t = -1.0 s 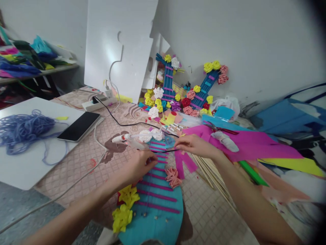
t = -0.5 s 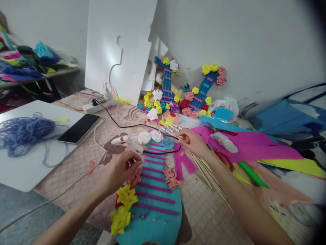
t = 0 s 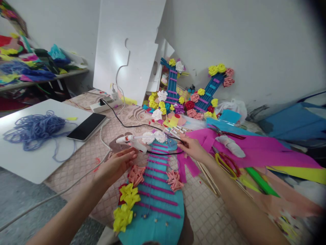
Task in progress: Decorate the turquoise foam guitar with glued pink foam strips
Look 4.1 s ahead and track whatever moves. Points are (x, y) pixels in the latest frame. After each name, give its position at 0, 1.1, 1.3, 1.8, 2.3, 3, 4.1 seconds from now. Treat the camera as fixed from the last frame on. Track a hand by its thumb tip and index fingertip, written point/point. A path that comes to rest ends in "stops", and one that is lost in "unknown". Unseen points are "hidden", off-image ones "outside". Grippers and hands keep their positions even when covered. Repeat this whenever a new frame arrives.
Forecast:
white hot glue gun: (130, 140) (136, 132) (171, 112) (210, 124) (205, 125) (206, 132) (192, 139)
blue yarn strand: (150, 189) (150, 189) (150, 189) (155, 184) (153, 186) (153, 182) (148, 173)
left hand: (135, 154)/(137, 149) (134, 158)/(133, 150) (144, 157)/(145, 153) (174, 159)/(176, 162) (167, 161)/(169, 164) (164, 155)/(167, 156) (156, 142)/(159, 144)
right hand: (178, 144)/(179, 147) (140, 142)/(142, 141) (168, 129)/(169, 126) (200, 139)/(199, 140) (197, 141)/(198, 142) (200, 144)/(201, 146) (188, 150)/(187, 150)

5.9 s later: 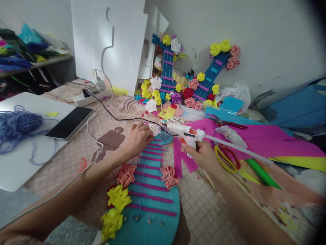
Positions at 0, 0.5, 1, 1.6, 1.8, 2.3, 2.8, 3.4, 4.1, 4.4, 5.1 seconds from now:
white hot glue gun: (186, 133) (183, 131) (184, 131) (185, 131) (185, 132) (185, 133) (187, 134) (189, 135) (189, 134) (181, 138) (174, 141)
blue yarn strand: (143, 171) (142, 171) (142, 170) (141, 170) (141, 170) (141, 171) (142, 174) (142, 178) (144, 180) (144, 173) (144, 170)
left hand: (153, 139)/(151, 140) (147, 133)/(147, 136) (148, 131)/(147, 134) (147, 131)/(148, 134) (148, 132)/(149, 135) (148, 135)/(150, 134) (146, 136)/(150, 136) (155, 148)/(157, 148) (149, 148)/(153, 146) (147, 133)/(150, 133) (152, 131)/(153, 130)
right hand: (183, 145)/(181, 141) (181, 143)/(178, 140) (181, 143)/(179, 143) (182, 144)/(180, 142) (182, 144)/(180, 141) (181, 144)/(179, 142) (184, 146)/(182, 143) (185, 148)/(183, 145) (185, 148)/(183, 146) (180, 150)/(177, 145) (173, 150)/(172, 145)

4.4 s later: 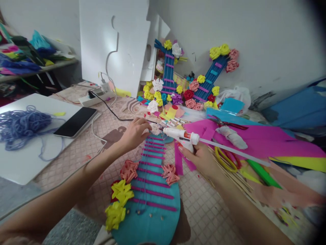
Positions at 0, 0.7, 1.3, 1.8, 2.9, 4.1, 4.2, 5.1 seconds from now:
white hot glue gun: (182, 137) (174, 139) (166, 130) (175, 127) (157, 124) (162, 124) (165, 126) (195, 162)
blue yarn strand: (146, 170) (146, 168) (146, 168) (145, 164) (147, 160) (147, 160) (147, 160) (148, 166)
left hand: (149, 132)/(152, 132) (154, 130)/(154, 129) (152, 128)/(155, 129) (152, 131)/(157, 126) (154, 127)/(156, 128) stops
right hand: (181, 147)/(178, 143) (174, 149)/(173, 144) (169, 140)/(168, 137) (177, 139)/(176, 140) (163, 133)/(165, 134) (167, 134)/(171, 137) (170, 136)/(172, 138) (200, 168)/(195, 162)

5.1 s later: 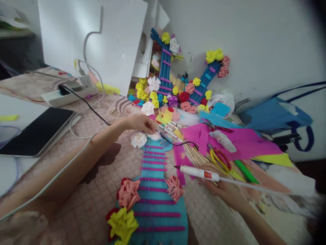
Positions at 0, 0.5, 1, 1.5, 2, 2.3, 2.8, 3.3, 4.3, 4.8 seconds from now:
white hot glue gun: (201, 174) (201, 170) (196, 160) (204, 155) (147, 89) (125, 98) stops
right hand: (204, 178)/(197, 171) (203, 173)/(200, 167) (199, 166)/(199, 162) (206, 162)/(205, 158) (152, 98)/(153, 97) (128, 103)/(130, 101) (133, 106)/(134, 99) (153, 151)/(156, 152) (154, 139)/(149, 142) (155, 142)/(150, 145)

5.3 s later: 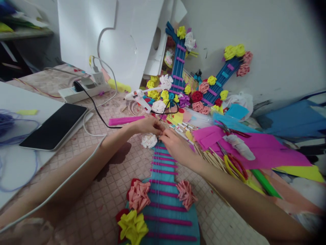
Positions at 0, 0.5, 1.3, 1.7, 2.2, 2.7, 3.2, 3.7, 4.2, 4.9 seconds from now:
blue yarn strand: (158, 183) (158, 183) (157, 187) (158, 188) (157, 189) (158, 190) (158, 196) (158, 199) (159, 203) (159, 203)
left hand: (161, 135)/(164, 136) (158, 137)/(167, 136) (160, 151)/(160, 149) (160, 152)/(160, 148) (159, 152)/(159, 148) (156, 154)/(159, 152) (156, 161)/(164, 159) (157, 167)/(163, 168) (163, 168)/(166, 168) (166, 171)/(170, 168)
right hand: (164, 139)/(160, 143) (165, 141)/(161, 144) (166, 140)/(161, 144) (165, 142)/(162, 146) (165, 152)/(162, 153) (167, 157)/(164, 156) (168, 163)/(164, 161) (170, 165)/(164, 163) (172, 170)/(168, 163) (183, 140)/(177, 134)

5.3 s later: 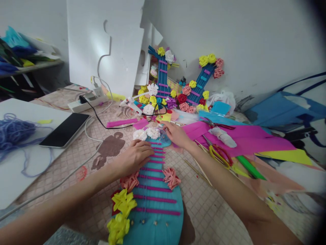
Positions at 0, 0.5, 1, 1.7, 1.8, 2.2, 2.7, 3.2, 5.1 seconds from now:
white hot glue gun: (130, 103) (130, 103) (130, 103) (130, 103) (130, 103) (130, 103) (130, 103) (130, 103) (128, 94)
left hand: (152, 158)/(155, 156) (152, 158)/(155, 157) (152, 158)/(155, 157) (151, 159)/(154, 157) (151, 159)/(154, 157) (151, 159)/(155, 156) (149, 158)/(151, 158) (151, 161)/(155, 158) (139, 93)/(136, 92)
right hand: (167, 130)/(160, 124) (173, 110)/(173, 118) (186, 117)/(186, 117) (171, 117)/(173, 116) (175, 115)/(176, 115) (191, 125)/(187, 117) (171, 204)/(169, 209) (166, 235)/(163, 233) (159, 231)/(162, 234)

